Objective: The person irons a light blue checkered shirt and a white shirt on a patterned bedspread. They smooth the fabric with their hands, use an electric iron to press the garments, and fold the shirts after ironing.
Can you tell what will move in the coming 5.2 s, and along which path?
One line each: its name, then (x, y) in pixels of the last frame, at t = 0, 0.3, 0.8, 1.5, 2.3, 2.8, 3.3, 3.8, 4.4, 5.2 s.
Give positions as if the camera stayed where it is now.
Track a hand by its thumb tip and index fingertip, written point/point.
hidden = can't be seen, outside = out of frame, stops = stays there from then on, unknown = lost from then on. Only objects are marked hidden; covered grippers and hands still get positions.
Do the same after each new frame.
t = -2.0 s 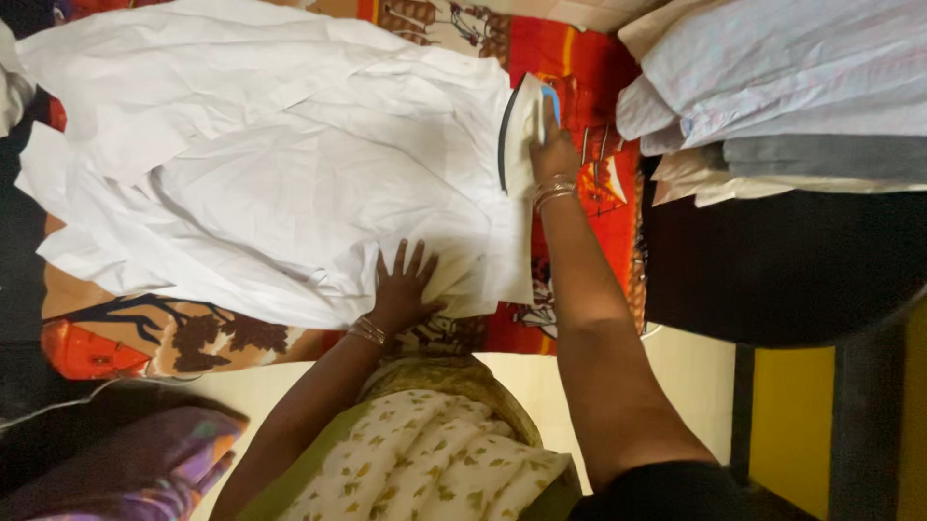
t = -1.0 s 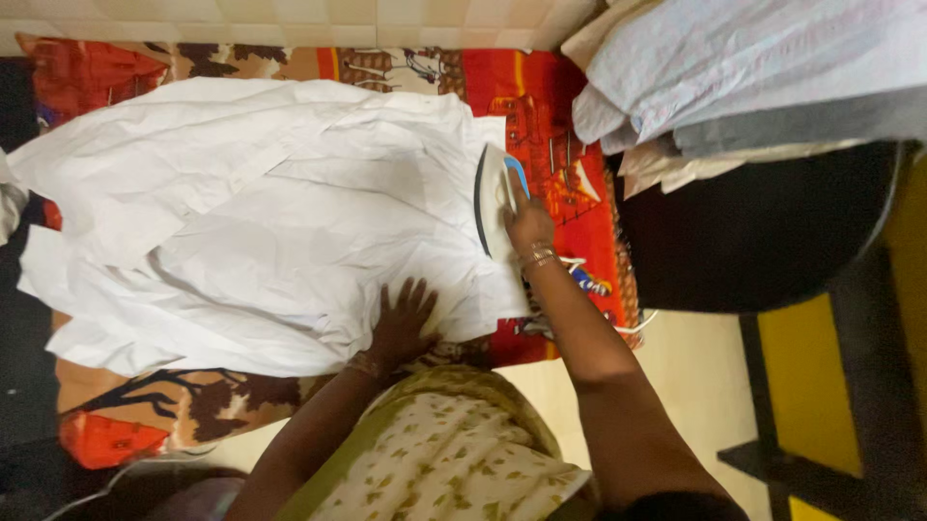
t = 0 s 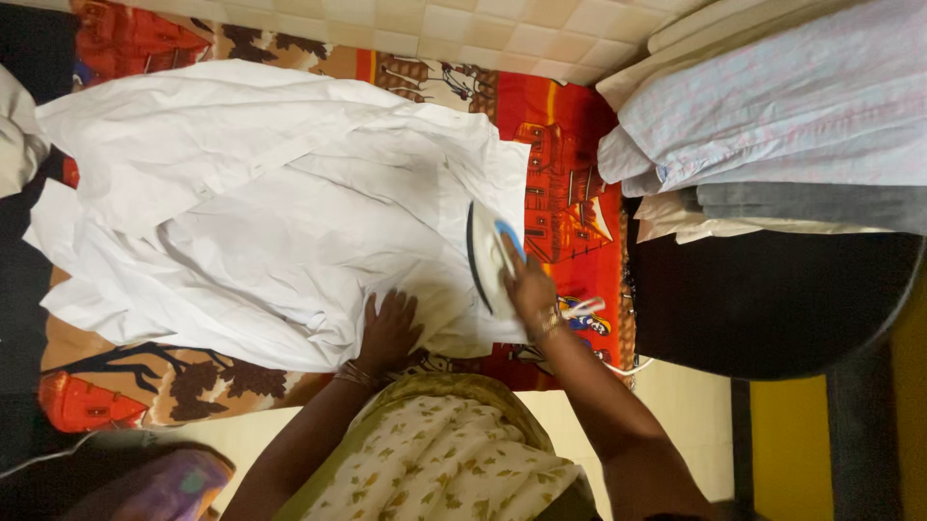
white and blue electric iron: (495, 258) (505, 168) (495, 292) (517, 185) (520, 186) (491, 297) (518, 178) (490, 314) (510, 208) (580, 219)
left hand: (418, 327)/(412, 299) (407, 312)/(403, 306) (418, 324)/(409, 317) (430, 337)/(423, 291) (428, 333)/(420, 288) (429, 330)/(421, 286) (427, 328)/(420, 284) (430, 330)/(421, 287) (427, 331)/(419, 289) (436, 331)/(428, 290)
right hand: (504, 271)/(508, 233) (509, 179)/(522, 134) (502, 310)/(500, 274) (522, 199)/(533, 157) (523, 197)/(541, 153) (500, 312)/(502, 275) (522, 186)/(536, 143) (503, 336)/(495, 300) (514, 222)/(524, 176) (586, 226)/(601, 188)

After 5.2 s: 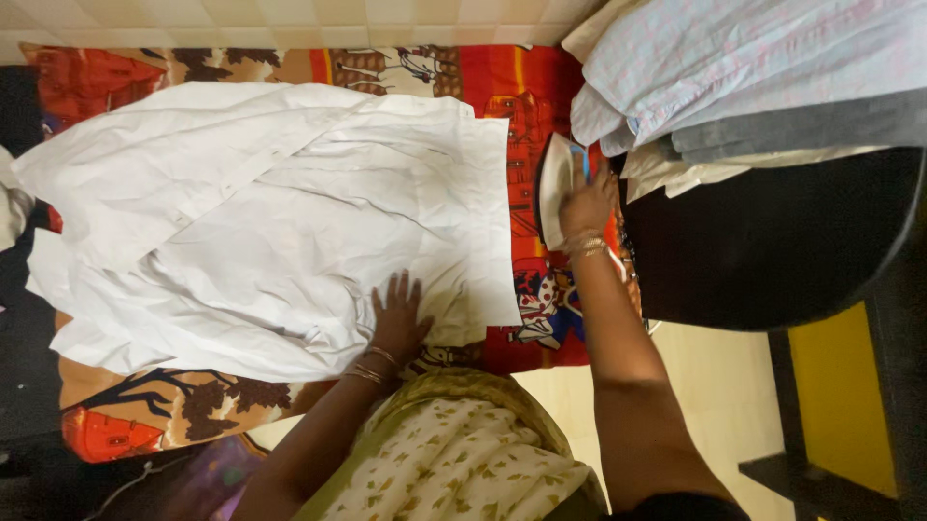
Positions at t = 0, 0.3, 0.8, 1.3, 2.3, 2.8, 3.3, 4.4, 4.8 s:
white and blue electric iron: (563, 188) (569, 196) (569, 196) (569, 196) (455, 230) (456, 142) (457, 257) (457, 259) (471, 173)
white shirt: (272, 232) (270, 235) (267, 231) (249, 237) (248, 233) (250, 229) (252, 234) (268, 222) (274, 212)
left hand: (436, 321)/(422, 282) (483, 343)/(479, 303) (496, 328)/(488, 321) (460, 319)/(453, 308) (450, 338)/(451, 307) (447, 341)/(453, 310) (446, 341)/(452, 312) (434, 344)/(438, 323) (434, 344)/(438, 321)
right hand: (569, 193)/(577, 153) (493, 235)/(516, 207) (474, 228)/(491, 194) (425, 242)/(438, 206) (463, 235)/(465, 190) (464, 148)/(467, 101) (471, 265)/(463, 227) (467, 273)/(464, 232) (475, 181)/(487, 133)

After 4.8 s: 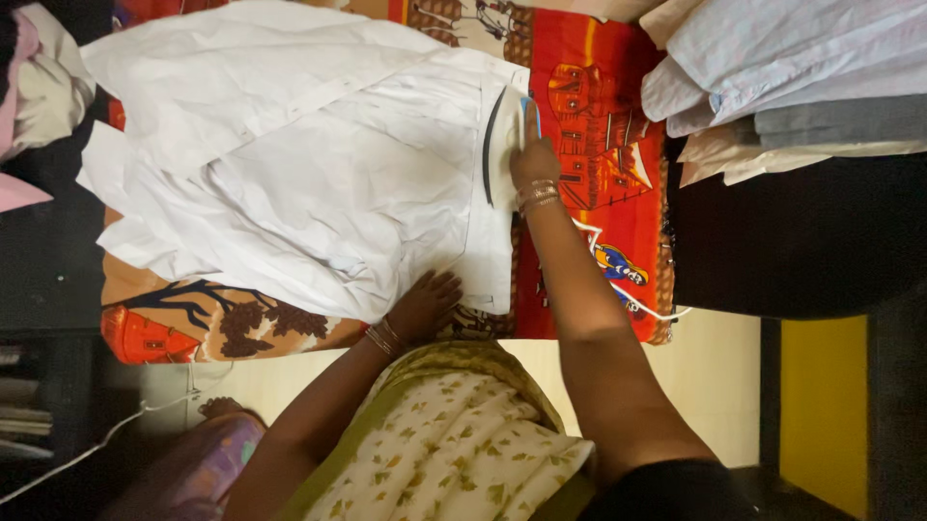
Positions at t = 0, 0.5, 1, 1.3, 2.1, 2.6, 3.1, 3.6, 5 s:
white and blue electric iron: (510, 146) (482, 231) (521, 100) (553, 113) (602, 151) stops
white shirt: (307, 162) (297, 176) (292, 175) (294, 174) (298, 174) (312, 168) (314, 174) (319, 168) (419, 216)
left hand: (452, 315)/(459, 293) (454, 321)/(458, 299) (444, 321)/(449, 300) (444, 319)/(448, 299) (453, 320)/(456, 301) (454, 308)/(456, 277) (429, 281)/(431, 266) (321, 249)/(312, 243) (447, 217)/(455, 196)
right hand: (513, 155)/(533, 106) (489, 247)/(504, 200) (530, 100)/(558, 67) (567, 116)/(593, 68) (465, 225)/(472, 188) (561, 226)/(556, 218) (539, 229)/(541, 234) (522, 225)/(528, 211) (680, 270)/(668, 260)

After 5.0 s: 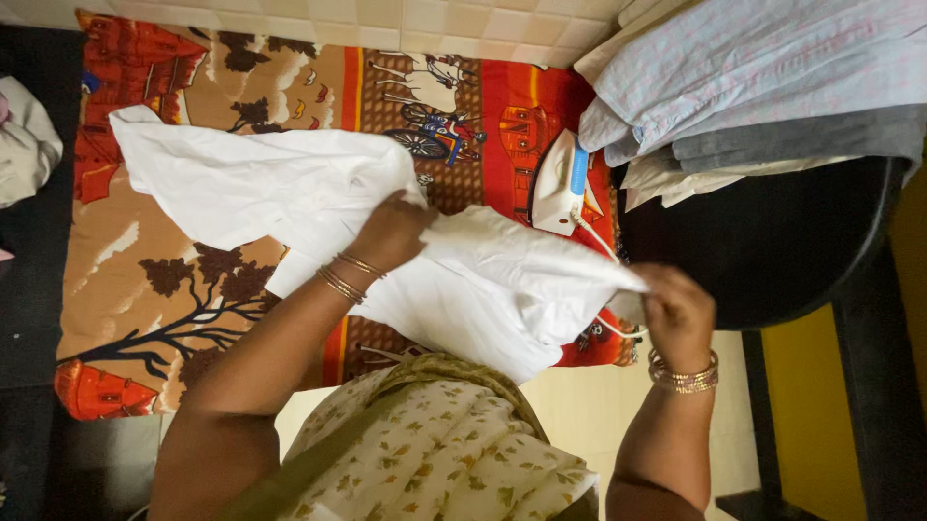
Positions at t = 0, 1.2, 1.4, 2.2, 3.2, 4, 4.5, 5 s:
white shirt: (398, 239) (431, 224) (398, 228) (329, 206) (606, 222) (430, 297) (422, 301) (418, 281)
left hand: (425, 241)/(433, 220) (290, 114)/(267, 96) (411, 206)/(412, 207) (340, 216)/(340, 183) (258, 179)/(256, 142) (315, 271)/(301, 229) (315, 259)/(312, 247) (247, 254)/(222, 274)
right hand: (643, 280)/(631, 270) (647, 201)/(647, 201) (580, 235)/(586, 210) (379, 333)/(367, 298) (776, 207)/(765, 179) (525, 264)/(530, 248) (460, 214)/(447, 212) (570, 217)/(580, 209)

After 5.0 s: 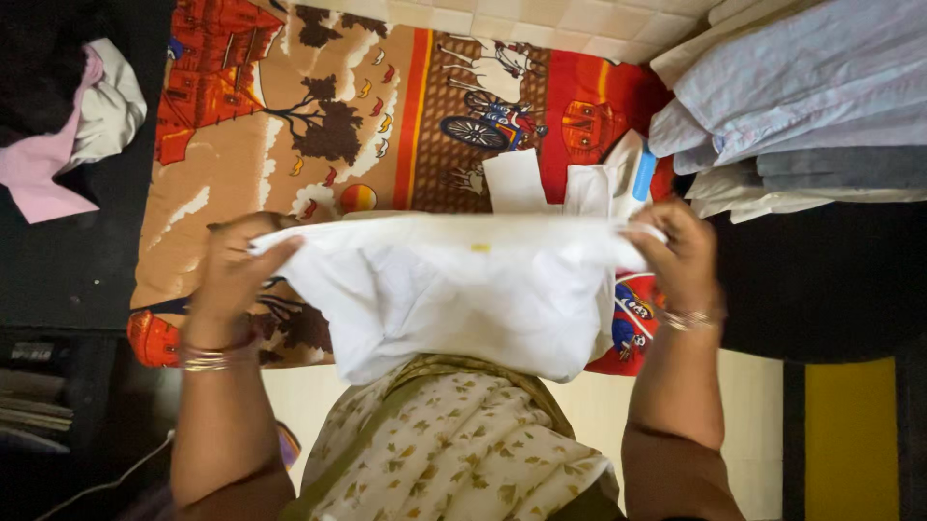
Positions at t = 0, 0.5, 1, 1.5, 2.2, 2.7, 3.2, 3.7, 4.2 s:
white shirt: (463, 287) (472, 251) (492, 273) (347, 180) (400, 262) (336, 289) (266, 311) (340, 254) (334, 236)
left hand: (302, 242)/(277, 260) (410, 207)/(403, 196) (415, 245)/(433, 248) (238, 151)/(250, 113) (105, 183)/(97, 154) (154, 249)/(146, 235) (102, 300)/(95, 288) (122, 239)/(114, 226) (171, 111)/(157, 94)
right hand: (629, 236)/(642, 229) (577, 200)/(592, 193) (423, 331)/(440, 265) (469, 293)/(479, 254) (560, 307)/(575, 262) (528, 338)/(516, 331) (496, 210)/(506, 212) (718, 168)/(708, 151) (698, 299)/(690, 286)

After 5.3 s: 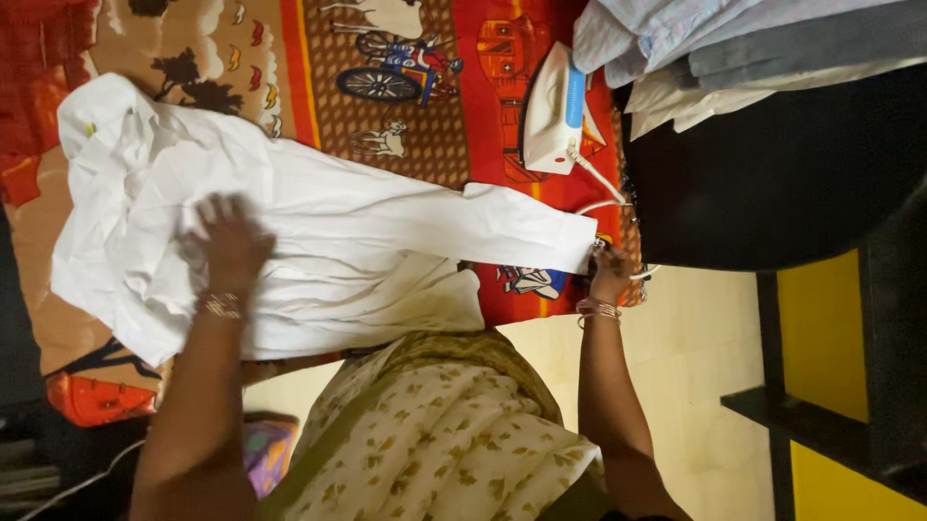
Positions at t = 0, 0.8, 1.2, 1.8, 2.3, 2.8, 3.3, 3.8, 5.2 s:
white and blue electric iron: (555, 113) (555, 113) (555, 113) (555, 113) (542, 75) (545, 112) (538, 202) (477, 214) (483, 194)
white shirt: (268, 232) (262, 226) (241, 225) (272, 219) (250, 216) (249, 225) stops
left hand: (284, 236)/(241, 195) (347, 373)/(353, 351) (331, 169)/(330, 145) (295, 76)/(297, 79) (395, 218)/(378, 173) (398, 220)/(379, 173) (379, 221)/(359, 170) (362, 231)/(336, 177) (358, 230)/(331, 176)
right hand: (601, 242)/(613, 234) (632, 258)/(636, 248) (571, 210)/(577, 195) (597, 202)/(602, 195) (528, 117)/(569, 83) (566, 183)/(578, 131) (533, 217)/(537, 185) (495, 230)/(478, 190) (522, 215)/(512, 176)

